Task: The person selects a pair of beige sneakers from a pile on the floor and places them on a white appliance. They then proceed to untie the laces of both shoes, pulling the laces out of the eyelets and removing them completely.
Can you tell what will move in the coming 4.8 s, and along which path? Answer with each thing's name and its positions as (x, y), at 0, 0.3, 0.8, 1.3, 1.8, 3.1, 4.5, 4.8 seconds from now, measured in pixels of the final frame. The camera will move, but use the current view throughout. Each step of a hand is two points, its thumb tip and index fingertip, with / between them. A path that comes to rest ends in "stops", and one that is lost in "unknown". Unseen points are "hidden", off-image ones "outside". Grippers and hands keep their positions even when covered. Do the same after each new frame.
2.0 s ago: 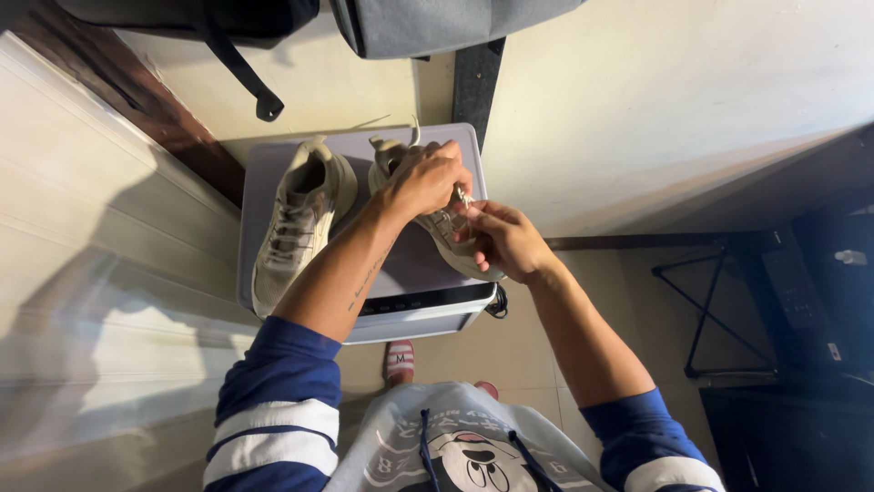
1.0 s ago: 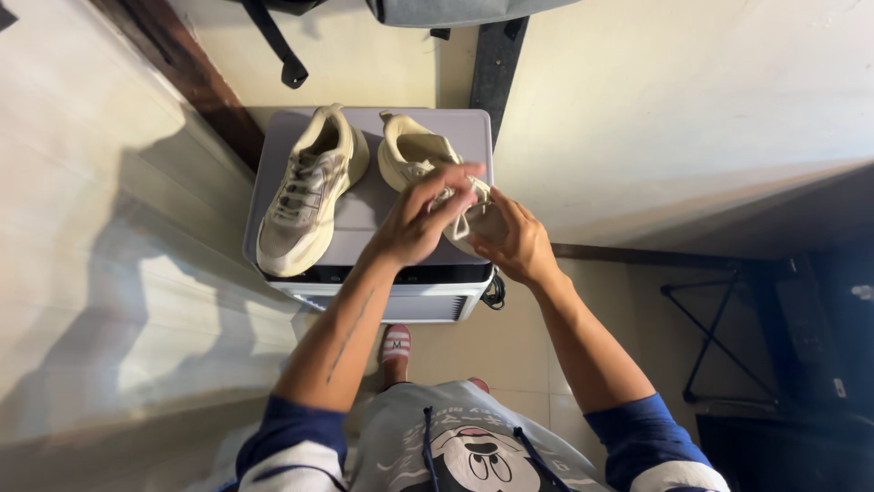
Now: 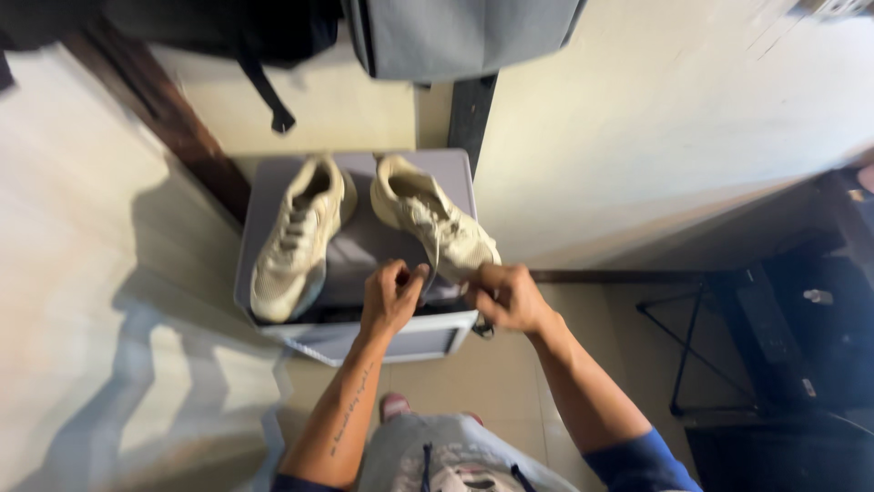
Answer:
off-white shoelace: (436, 249) (435, 244) (422, 243) (437, 237) (450, 230) (438, 234) (477, 229) (442, 240)
left hand: (427, 270)/(409, 291) (435, 249)/(424, 246) (418, 246)/(419, 259) (418, 230)/(426, 212) (437, 226)/(435, 224) (431, 179)/(429, 178) (420, 202)/(421, 195) (424, 204)/(427, 195)
right hand: (475, 298)/(464, 286) (456, 250)/(452, 237) (468, 284)/(450, 276) (436, 228)/(441, 225) (465, 225)/(451, 218) (448, 236)/(438, 218) (543, 174)/(528, 181) (512, 203)/(522, 171)

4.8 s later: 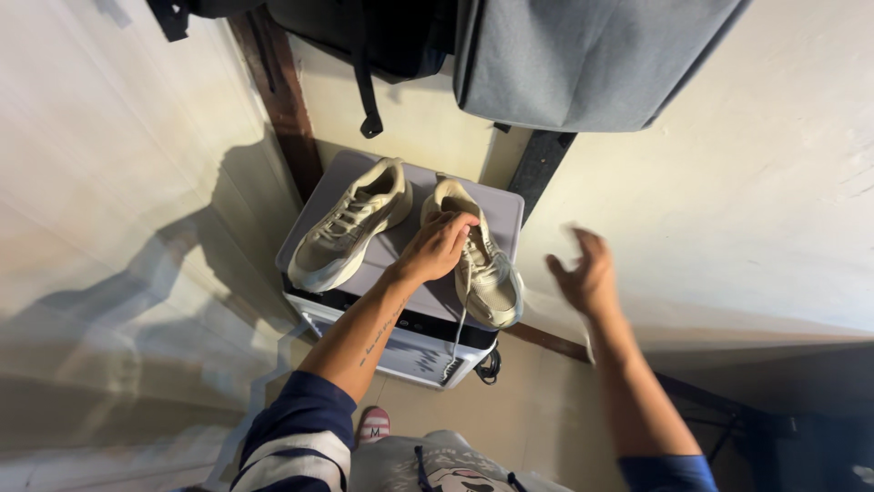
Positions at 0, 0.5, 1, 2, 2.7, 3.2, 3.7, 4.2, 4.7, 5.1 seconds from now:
off-white shoelace: (474, 267) (484, 265) (492, 265) (495, 260) (479, 258) (480, 266) (468, 280) (463, 284) (470, 277) (484, 265)
left hand: (468, 228)/(474, 221) (477, 255)/(473, 252) (499, 276)/(490, 273) (497, 270)/(494, 257) (482, 257)/(476, 253) (476, 231)/(476, 244) (468, 258)/(480, 247) (467, 255)/(470, 252) (473, 274)/(474, 267) (514, 214)/(515, 226)
right hand: (552, 255)/(570, 228) (515, 269)/(512, 253) (496, 282)/(517, 251) (496, 284)/(512, 252) (497, 286)/(512, 251) (497, 286)/(512, 251) (490, 271)/(485, 254) (504, 276)/(499, 278) (501, 270)/(495, 264) (480, 277)/(487, 276)

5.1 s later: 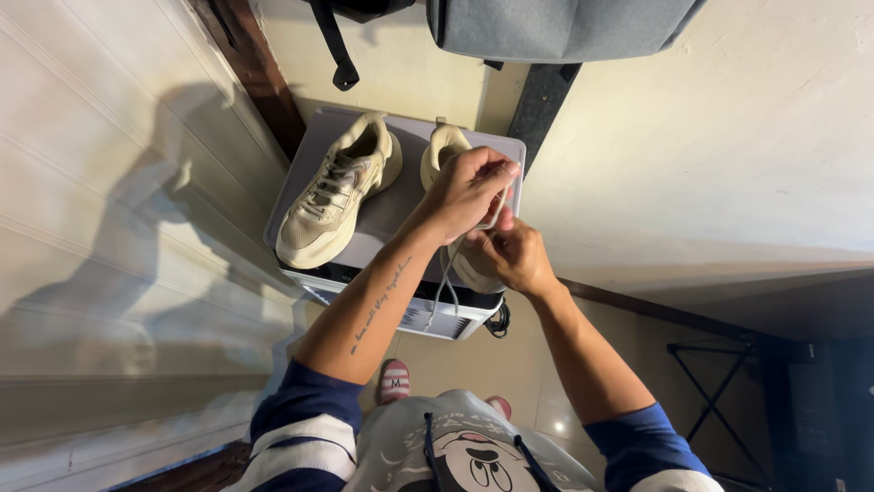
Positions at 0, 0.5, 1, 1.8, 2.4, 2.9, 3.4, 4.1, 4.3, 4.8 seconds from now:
off-white shoelace: (481, 227) (500, 241) (489, 204) (485, 228) (487, 231) (476, 233) (487, 242) (480, 237) (483, 236) (492, 239)
left hand: (510, 169)/(512, 181) (469, 240)/(476, 234) (473, 164)/(483, 163) (479, 238)/(476, 242) (484, 198)/(475, 213) (481, 207)/(474, 221) (479, 194)/(477, 215) (472, 185)/(463, 216) (471, 187)/(468, 218) (474, 190)/(481, 210)
right hand: (478, 239)/(486, 237) (576, 187)/(560, 193) (532, 206)/(520, 203) (483, 254)/(504, 227) (523, 234)/(521, 231) (509, 247)/(514, 247) (529, 236)/(538, 234) (511, 246)/(511, 234) (525, 230)/(517, 234) (506, 236)/(511, 232)

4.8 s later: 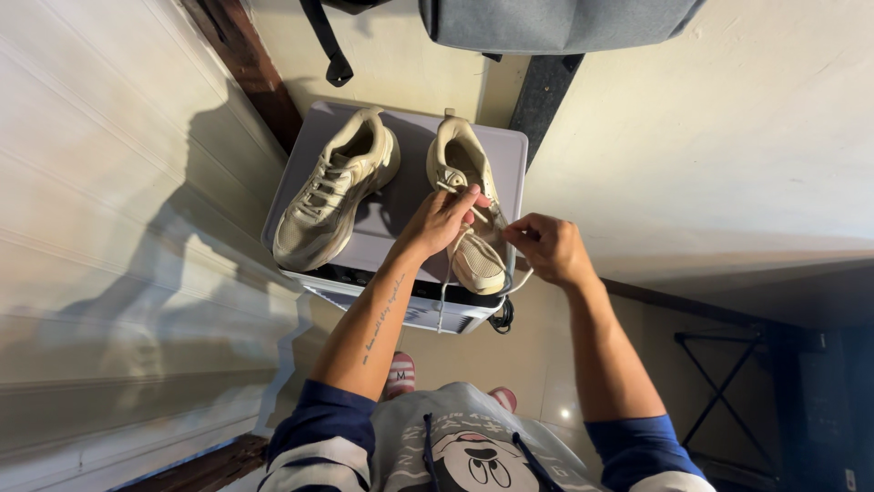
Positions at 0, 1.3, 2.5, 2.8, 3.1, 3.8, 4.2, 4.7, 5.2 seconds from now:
off-white shoelace: (494, 238) (493, 232) (493, 229) (495, 230) (498, 234) (497, 236) (492, 227) (490, 228) (507, 208)
left hand: (475, 188)/(482, 208) (479, 222)/(477, 218) (489, 221)/(485, 216) (491, 214)/(482, 207) (489, 219)/(486, 214) (480, 225)/(483, 217) (480, 224)/(484, 220) (484, 222)/(489, 217) (490, 196)/(493, 205)
right hand: (509, 235)/(514, 230) (505, 232)/(510, 226) (501, 237)/(504, 223) (505, 230)/(507, 224) (507, 229)/(509, 225) (508, 228)/(511, 225) (503, 233)/(500, 219) (505, 224)/(507, 220) (523, 202)/(522, 196)

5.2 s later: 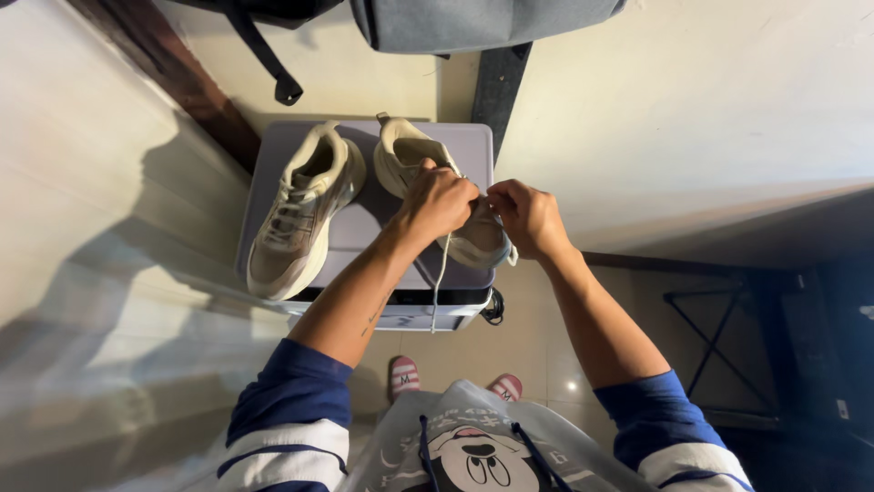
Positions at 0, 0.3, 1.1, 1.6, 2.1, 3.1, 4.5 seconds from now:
off-white shoelace: (481, 205) (476, 199) (471, 201) (457, 211) (451, 224) (431, 163) (461, 230)
left hand: (462, 195)/(467, 203) (460, 207)/(458, 206) (465, 205)/(469, 203) (474, 201)/(471, 201) (435, 220)/(450, 210) (419, 77)/(405, 63) (444, 234)/(448, 203)
right hand: (495, 196)/(493, 191) (484, 202)/(487, 191) (489, 199)/(486, 195) (468, 204)/(472, 193) (461, 230)/(462, 215) (466, 237)/(471, 231) (473, 250)/(473, 228)

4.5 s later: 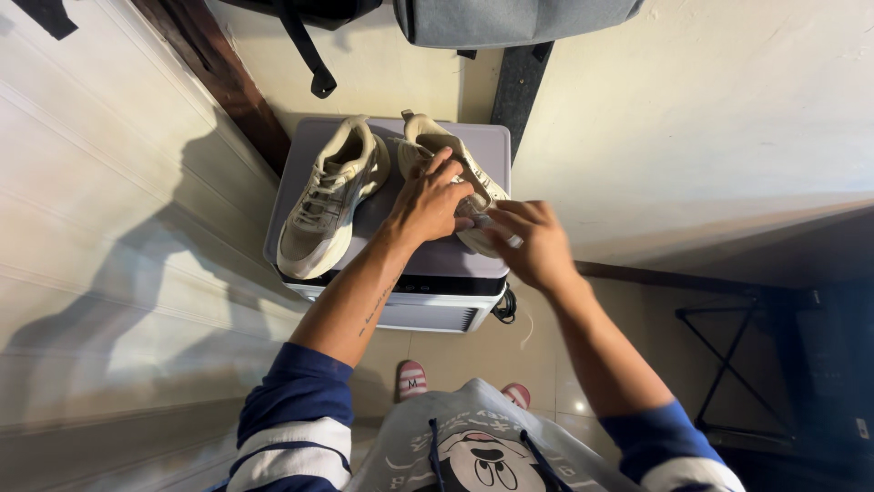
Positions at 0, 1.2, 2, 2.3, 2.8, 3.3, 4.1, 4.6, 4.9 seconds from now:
beige sneaker: (455, 186) (456, 201) (470, 229) (469, 231) (481, 234) stops
off-white shoelace: (481, 216) (496, 203) (494, 196) (493, 200) (511, 205) (514, 208) (506, 198) stops
left hand: (463, 224)/(468, 194) (487, 202)/(481, 201) (487, 196)/(491, 193) (495, 202)/(491, 198) (497, 205)/(501, 204) (492, 205)/(493, 204) (490, 213)/(486, 209) (497, 206)/(493, 204) (496, 203)/(491, 201)
right hand: (492, 236)/(492, 214) (507, 208)/(510, 199) (498, 197)/(505, 189) (498, 201)/(504, 194) (524, 217)/(514, 201) (514, 205)/(514, 194) (514, 191)/(517, 186) (514, 194)/(512, 188) (511, 196)/(510, 191)

